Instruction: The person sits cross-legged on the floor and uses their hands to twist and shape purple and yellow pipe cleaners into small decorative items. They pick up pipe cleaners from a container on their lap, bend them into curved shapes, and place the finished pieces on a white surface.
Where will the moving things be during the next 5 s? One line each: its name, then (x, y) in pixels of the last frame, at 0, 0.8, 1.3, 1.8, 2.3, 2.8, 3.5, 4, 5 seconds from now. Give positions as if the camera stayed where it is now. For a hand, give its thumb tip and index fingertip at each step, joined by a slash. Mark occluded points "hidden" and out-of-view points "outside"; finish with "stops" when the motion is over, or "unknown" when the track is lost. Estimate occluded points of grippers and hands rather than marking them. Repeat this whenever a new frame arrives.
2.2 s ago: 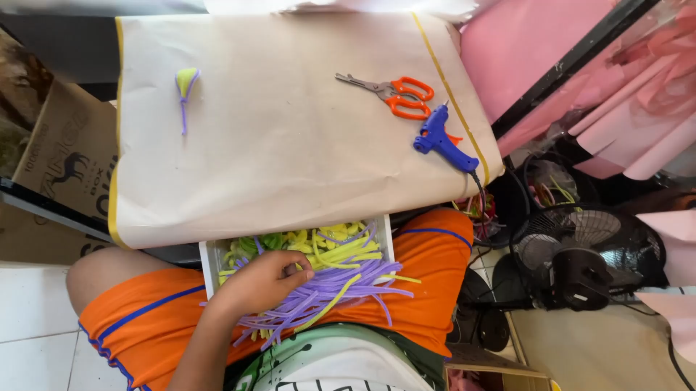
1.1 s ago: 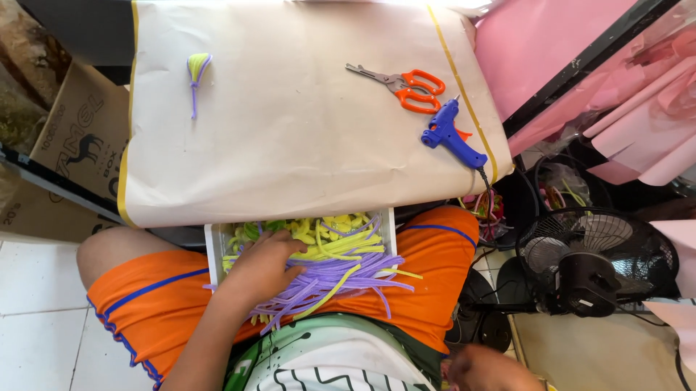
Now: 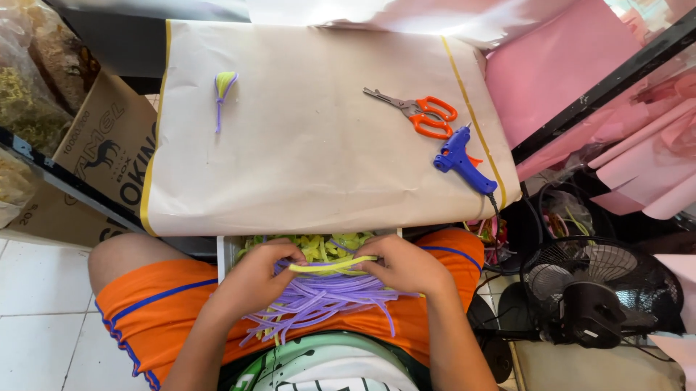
short yellow pipe cleaner: (329, 266) (359, 188) (340, 131) stops
long yellow pipe cleaner: hidden hidden hidden hidden hidden hidden (353, 262) (441, 165) (318, 265)
purple pipe cleaner: (321, 272) (305, 207) (319, 143) stops
left hand: (295, 263)/(303, 269) (262, 217)/(271, 210) (277, 147)/(277, 143) (339, 289)/(341, 284) (319, 293)/(321, 288) (323, 293)/(329, 274) (330, 274)/(325, 280) (344, 281)/(344, 268) (265, 247)/(292, 228)
right hand: (359, 264)/(356, 272) (390, 194)/(398, 212) (374, 152)/(372, 121) (343, 262)/(340, 260) (361, 252)/(354, 254) (377, 244)/(367, 246) (380, 254)/(376, 259) (525, 245)/(516, 246) (397, 283)/(390, 291)

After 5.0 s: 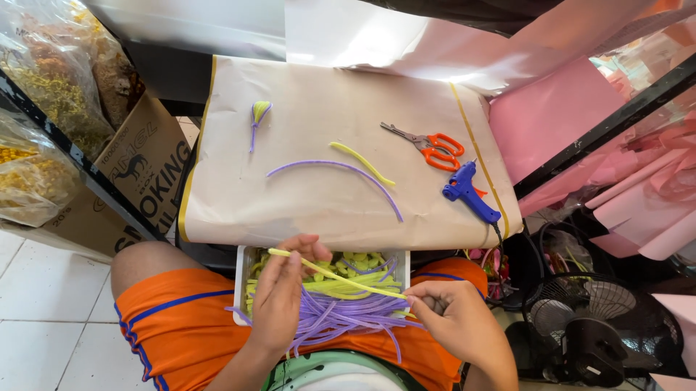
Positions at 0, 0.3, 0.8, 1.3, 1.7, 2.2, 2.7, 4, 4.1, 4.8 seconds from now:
long yellow pipe cleaner: (337, 277) (346, 303) (367, 321) (360, 306) (363, 299) (369, 311) (397, 263) (347, 276) (354, 275) (367, 268)
left hand: (293, 255)/(317, 240) (308, 249)/(335, 260) (352, 276)/(352, 309) (349, 281)/(345, 304) (349, 282)/(353, 275) (355, 276)/(380, 256) (369, 288)/(375, 321) (339, 238)/(353, 253) (347, 243)/(360, 258) (365, 260)/(367, 281)
right hand: (408, 300)/(400, 308) (410, 297)/(398, 292) (356, 264)/(344, 271) (351, 264)/(341, 274) (355, 266)/(340, 254) (364, 271)/(346, 265) (411, 238)/(396, 236) (358, 321)/(350, 313) (369, 318)/(357, 313) (363, 257)/(361, 237)

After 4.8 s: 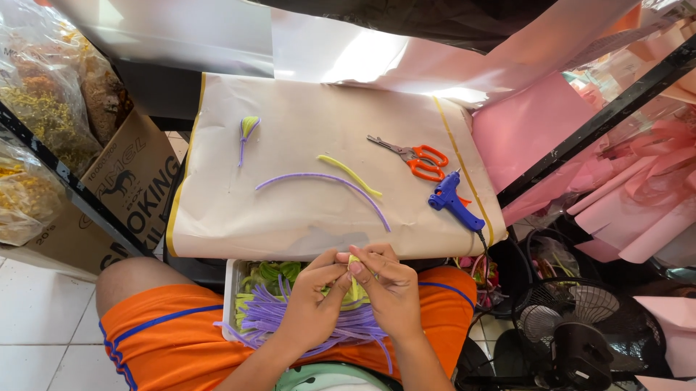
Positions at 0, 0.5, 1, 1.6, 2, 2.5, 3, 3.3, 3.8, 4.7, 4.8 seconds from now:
short yellow pipe cleaner: (350, 174) (350, 174) (350, 174) (350, 174) (371, 148) (354, 206) (365, 238) (364, 248) (371, 249) (391, 245) (391, 247)
long yellow pipe cleaner: (355, 276) (359, 275) (344, 232) (322, 159) (330, 159) stops
left hand: (353, 270)/(356, 290) (359, 281)/(384, 266) (339, 245)/(329, 267) (316, 175)/(317, 160) (312, 182)/(315, 180) (347, 179)/(361, 194) (366, 235)/(351, 268) (361, 248)/(357, 267) (362, 255)/(358, 264) (380, 253)/(381, 269) (381, 256)/(377, 279)
right hand: (352, 267)/(350, 247) (359, 269)/(365, 241) (357, 266)/(368, 229) (381, 229)/(381, 228) (391, 175)/(393, 176) (390, 228)/(386, 223) (371, 232)/(377, 217) (363, 237)/(375, 227) (373, 240)/(387, 238) (407, 232)/(437, 245) (405, 240)/(440, 252)

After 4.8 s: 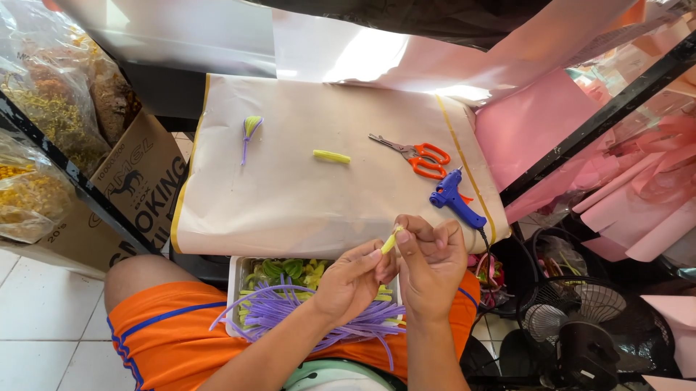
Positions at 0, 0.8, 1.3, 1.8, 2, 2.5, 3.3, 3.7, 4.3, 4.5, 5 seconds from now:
short yellow pipe cleaner: (389, 241) (334, 168) (326, 172) stops
purple pipe cleaner: (277, 287) (277, 287) (289, 283) (298, 281) (310, 284) (333, 265) (336, 298) (325, 297) (312, 292) (317, 293) (335, 287)
left hand: (380, 251)/(376, 273) (326, 169)/(321, 161) (321, 269)/(313, 272) (251, 296)/(270, 281) (272, 293)/(274, 301) (332, 296)/(331, 291) (344, 294)/(341, 289) (346, 290)/(362, 294) (321, 249)/(328, 267) (314, 261)/(334, 261) (299, 271)/(316, 247)
right hand: (403, 235)/(438, 247) (355, 254)/(361, 255) (342, 306)/(335, 310) (351, 289)/(345, 289) (365, 287)/(357, 283) (366, 313)/(359, 319) (329, 333)/(326, 343) (322, 338)/(316, 355) (324, 322)/(323, 334) (335, 311)/(331, 325) (340, 307)/(335, 316)

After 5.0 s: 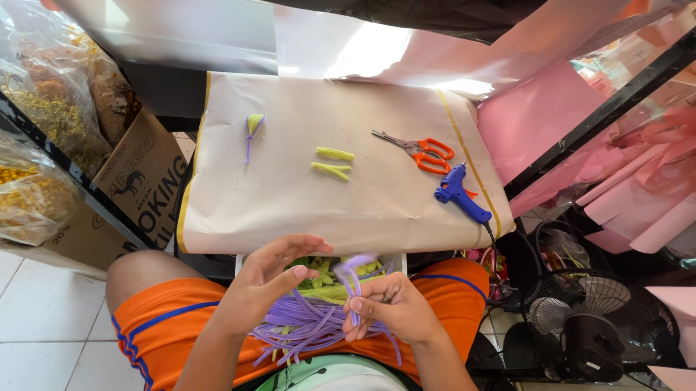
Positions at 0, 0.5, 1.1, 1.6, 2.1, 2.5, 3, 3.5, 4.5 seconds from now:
purple pipe cleaner: (352, 285) (343, 271) (349, 277) (355, 288) (341, 276) (339, 274) (362, 281) (338, 282) (352, 285)
left hand: (309, 268)/(325, 244) (347, 269)/(354, 287) (340, 233)/(339, 263) (324, 223)/(318, 245) (344, 254)/(358, 271) (334, 234)/(342, 266) (289, 232)/(306, 237) (332, 253)/(348, 256) (355, 274)/(359, 295)
right hand: (350, 304)/(345, 312) (344, 302)/(340, 315) (348, 305)/(341, 319) (353, 313)/(347, 321) (345, 300)/(341, 315) (345, 307)/(351, 335) (369, 305)/(371, 338) (357, 310)/(351, 292) (352, 279)/(344, 265)

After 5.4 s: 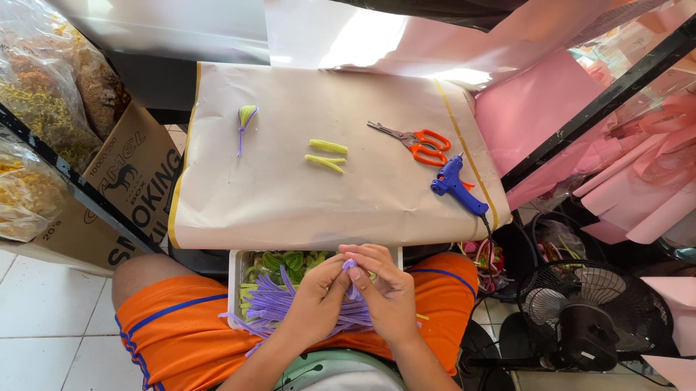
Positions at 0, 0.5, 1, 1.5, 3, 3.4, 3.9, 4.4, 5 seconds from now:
long yellow pipe cleaner: (328, 147) (328, 147) (328, 147) (328, 147) (328, 147) (324, 142) (330, 120) (329, 126) (327, 132)
purple pipe cleaner: (351, 277) (306, 269) (364, 305) (356, 296) (346, 238) (306, 98) (305, 92) (312, 101) (298, 95)
left hand: (353, 265)/(355, 291) (288, 234)/(320, 232) (355, 270)/(375, 265) (352, 260)/(377, 275) (321, 243)/(330, 235) (299, 122)/(302, 116) (307, 113)/(305, 108) (315, 128)/(311, 114) (315, 119)/(306, 114)
right hand: (352, 269)/(344, 259) (329, 311)/(320, 313) (357, 283)/(353, 309) (359, 300)/(351, 321) (346, 240)/(335, 241) (328, 149)/(328, 136) (330, 121)/(328, 116) (328, 127)/(326, 118) (323, 131)/(328, 124)

